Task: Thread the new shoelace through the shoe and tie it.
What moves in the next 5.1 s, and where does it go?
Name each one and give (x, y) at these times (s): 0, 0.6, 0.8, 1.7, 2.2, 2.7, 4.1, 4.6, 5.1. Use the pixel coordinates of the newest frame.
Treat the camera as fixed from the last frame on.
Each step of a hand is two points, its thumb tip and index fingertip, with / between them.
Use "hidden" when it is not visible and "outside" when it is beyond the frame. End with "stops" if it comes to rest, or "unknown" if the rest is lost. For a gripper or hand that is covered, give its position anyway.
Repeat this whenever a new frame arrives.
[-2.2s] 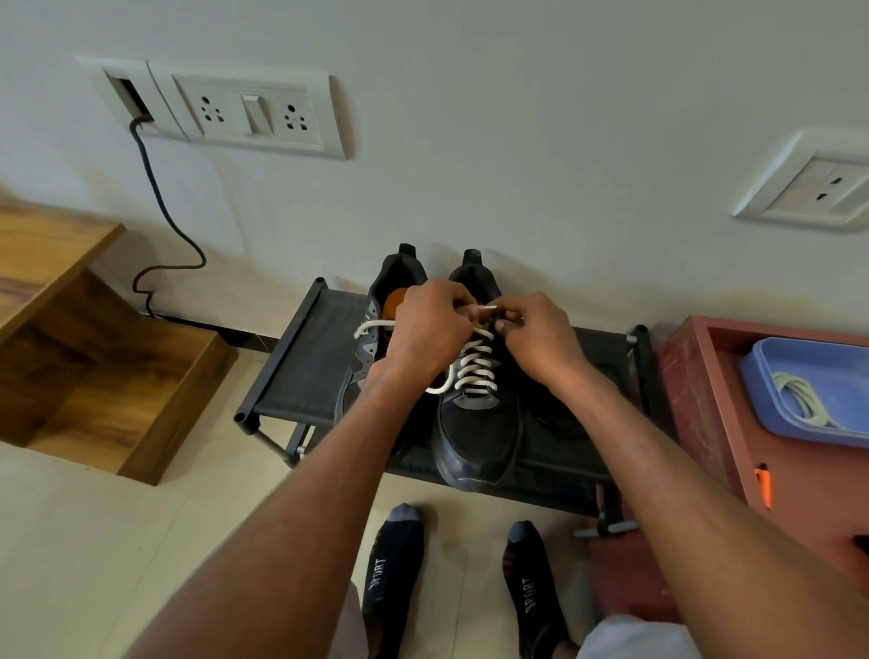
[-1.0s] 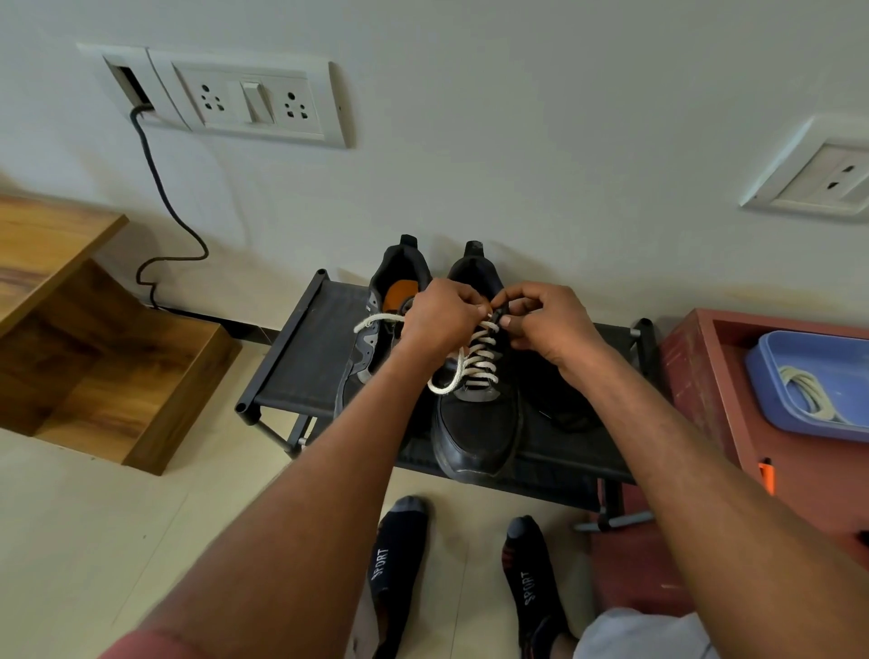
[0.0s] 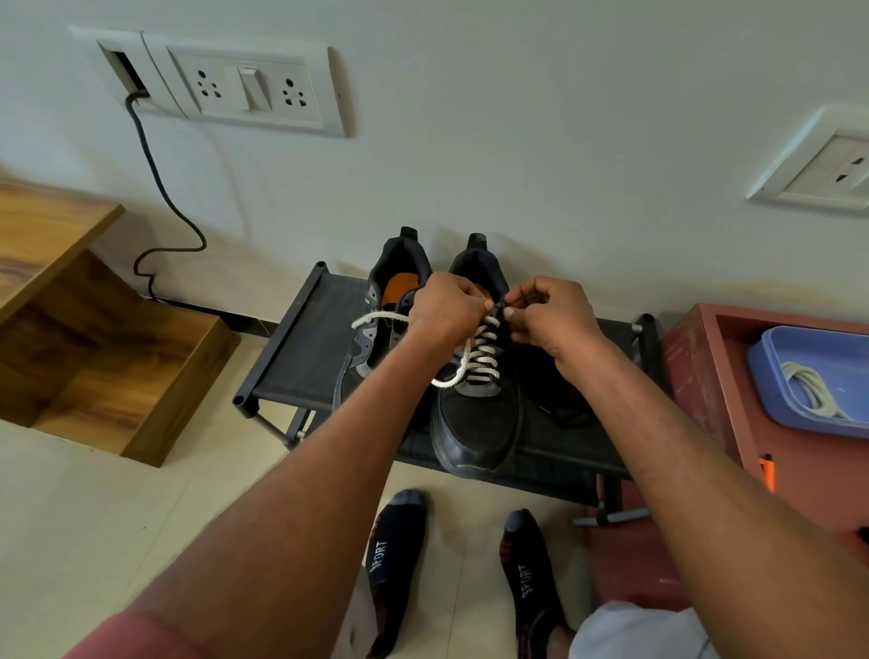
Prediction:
left hand: (485, 301)/(486, 310) (484, 304)/(490, 316) (478, 308)/(493, 303) (497, 318)/(510, 291) (497, 328)/(503, 288) (495, 329)/(471, 320) (474, 340)/(449, 351) (472, 363)/(470, 368) (462, 354)/(458, 359)
right hand: (509, 315)/(508, 304) (512, 317)/(509, 306) (511, 322)/(512, 320) (524, 323)/(521, 314) (514, 303)/(513, 289) (532, 291)/(526, 266) (509, 330)/(509, 326) (492, 379)/(497, 375) (507, 351)/(498, 366)

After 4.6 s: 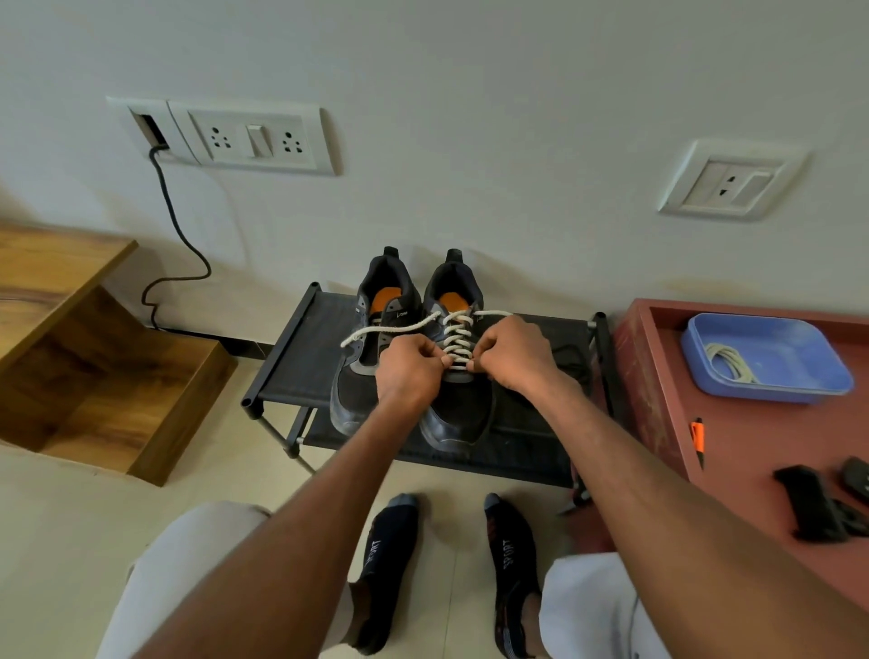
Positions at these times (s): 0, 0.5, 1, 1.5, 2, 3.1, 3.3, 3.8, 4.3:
left hand: (448, 355)/(447, 359) (439, 348)/(436, 352) (441, 342)/(442, 350) (436, 336)/(434, 340) (442, 333)/(439, 340) (429, 328)/(438, 330) (430, 328)/(437, 332) (440, 322)/(434, 329) (431, 319)/(435, 322)
right hand: (466, 368)/(470, 364) (477, 345)/(470, 357) (473, 351)/(470, 357) (475, 334)/(472, 343) (469, 335)/(465, 334) (463, 322)/(463, 319) (464, 327)/(468, 316) (471, 330)/(470, 315) (472, 328)/(467, 314)

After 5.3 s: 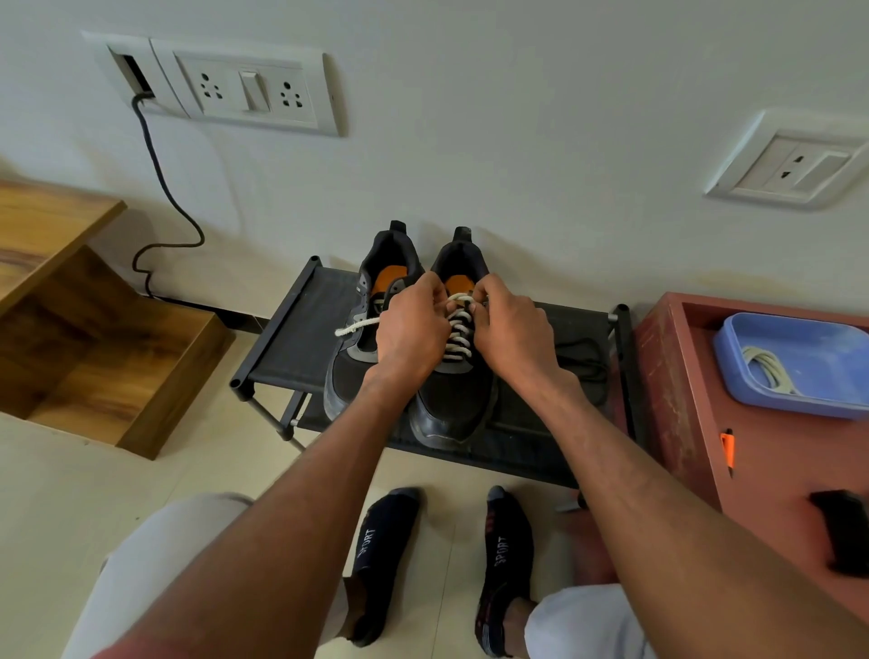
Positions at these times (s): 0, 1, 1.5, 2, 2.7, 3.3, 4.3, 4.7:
white shoelace: (459, 326) (456, 325) (458, 327) (457, 318) (459, 306) (455, 309) (458, 314) (455, 319)
left hand: (445, 298)/(443, 303) (421, 303)/(426, 297) (420, 295)/(404, 304) (450, 183)/(437, 239) (471, 152)/(462, 137) (463, 122)/(468, 115) (439, 142)/(458, 165) (402, 313)/(420, 329)
right hand: (475, 299)/(480, 295) (485, 297)/(489, 294) (503, 301)/(506, 310) (501, 231)/(488, 259) (491, 173)/(487, 165) (501, 127)/(499, 119) (503, 144)/(504, 139) (463, 214)/(452, 240)

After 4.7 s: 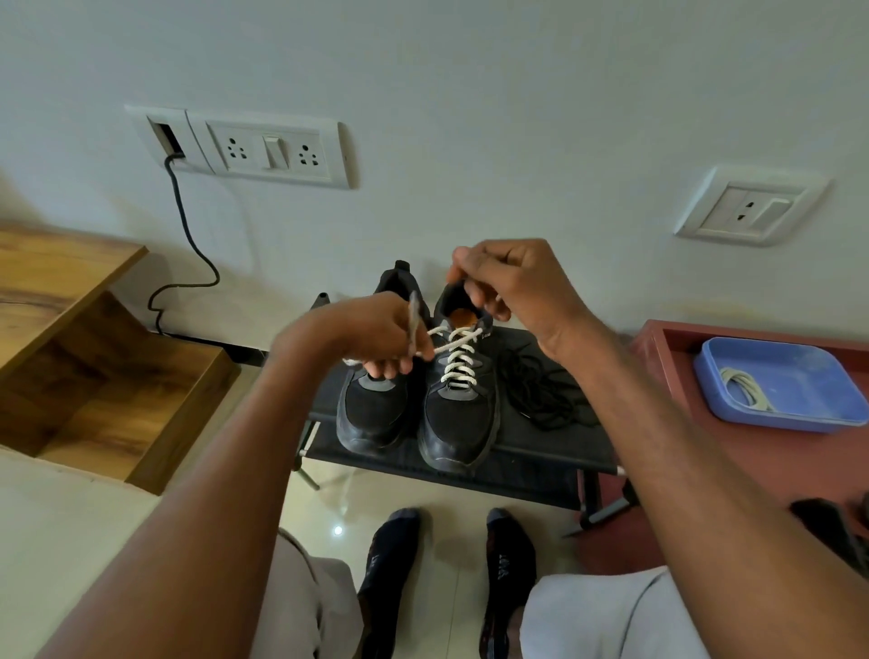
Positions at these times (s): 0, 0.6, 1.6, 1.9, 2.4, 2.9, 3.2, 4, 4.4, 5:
white shoelace: (460, 349) (461, 364) (465, 357) (463, 354) (464, 353) (462, 347) (463, 345) (459, 355) (460, 358) (426, 361)
left hand: (411, 344)/(428, 359) (466, 344)/(442, 350) (418, 316)/(406, 320) (411, 313)/(403, 326) (487, 303)/(479, 323) (479, 324)/(479, 335) (481, 321)/(481, 334) (404, 347)/(440, 363) (468, 293)/(458, 328) (434, 277)/(427, 310)
right hand: (465, 258)/(456, 280) (496, 344)/(492, 357) (520, 319)/(511, 335) (522, 323)/(514, 340) (469, 286)/(476, 313) (503, 234)/(490, 249) (513, 180)/(493, 188) (478, 357)/(461, 363) (487, 346)/(458, 339) (432, 342)/(434, 353)

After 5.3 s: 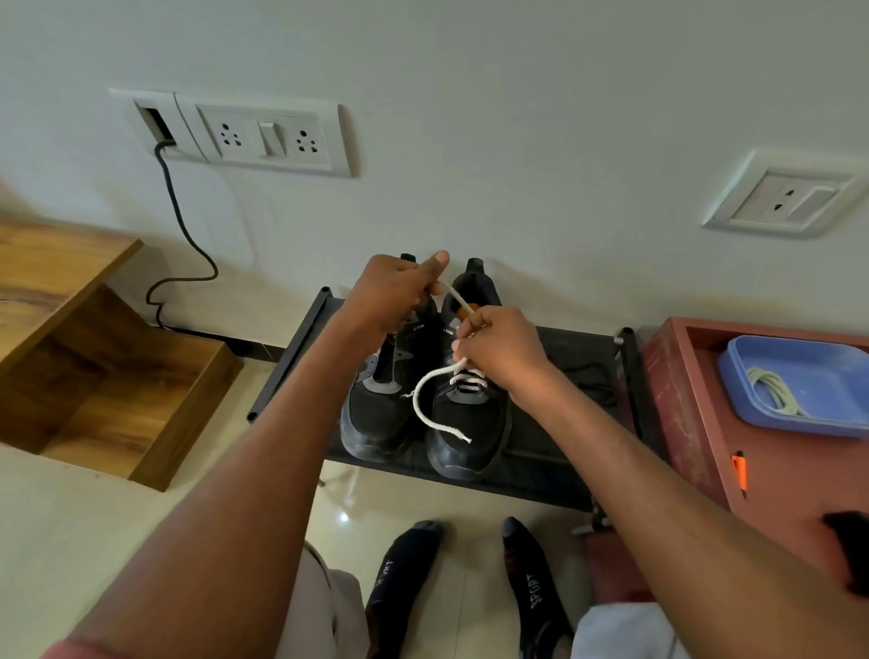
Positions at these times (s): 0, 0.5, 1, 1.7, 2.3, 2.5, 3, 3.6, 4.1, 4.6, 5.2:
white shoelace: (460, 364) (470, 344) stops
left hand: (443, 255)/(441, 295) (475, 299)/(475, 295) (471, 283)/(468, 288) (470, 269)/(473, 283) (450, 326)/(445, 315) (462, 324)/(458, 313) (435, 321)/(430, 324) (453, 286)/(453, 299) (467, 290)/(487, 301) (470, 302)/(479, 297) (473, 305)/(465, 301)
right hand: (452, 339)/(456, 338) (509, 272)/(490, 268) (494, 294)/(479, 294) (498, 263)/(508, 282) (494, 341)/(504, 322) (474, 344)/(492, 329) (523, 334)/(518, 339) (499, 295)/(489, 302) (487, 312)/(474, 295) (490, 312)/(475, 284) (491, 289)/(480, 303)

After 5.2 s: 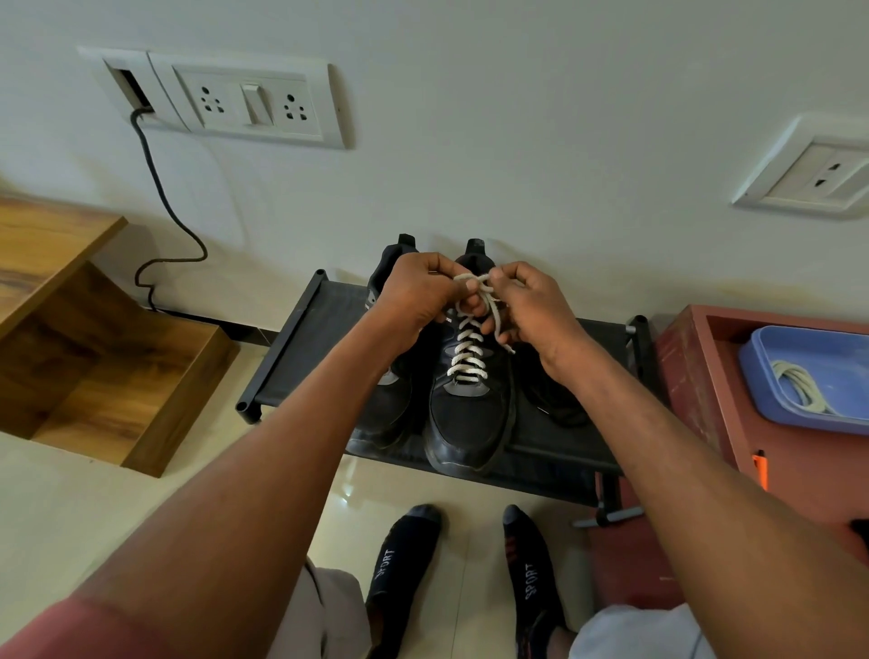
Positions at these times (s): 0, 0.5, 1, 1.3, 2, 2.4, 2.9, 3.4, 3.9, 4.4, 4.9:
white shoelace: (468, 337) (475, 339) (477, 337) (475, 337) (476, 341) (474, 336) (473, 338) (486, 332) stops
white shoelace: (800, 386) (800, 386) (800, 386) (800, 386) (800, 386) (800, 386) (800, 386) (800, 386) (800, 376) (807, 334) (518, 299)
left hand: (476, 290)/(468, 286) (468, 297)/(475, 293) (476, 295)/(472, 288) (472, 293)/(463, 287) (473, 291)/(465, 297) (439, 283)/(429, 295) (427, 294)/(417, 300) (539, 298)/(578, 270) (776, 431)/(824, 377) (790, 351)/(758, 301) (457, 241)/(470, 256)
right hand: (496, 273)/(484, 288) (487, 286)/(481, 297) (494, 281)/(477, 299) (492, 271)/(472, 299) (474, 307)/(482, 300) (530, 328)/(525, 325) (537, 349)/(529, 350) (639, 327)/(620, 321) (807, 379)/(820, 392) (819, 327)/(832, 324) (564, 250)/(563, 272)

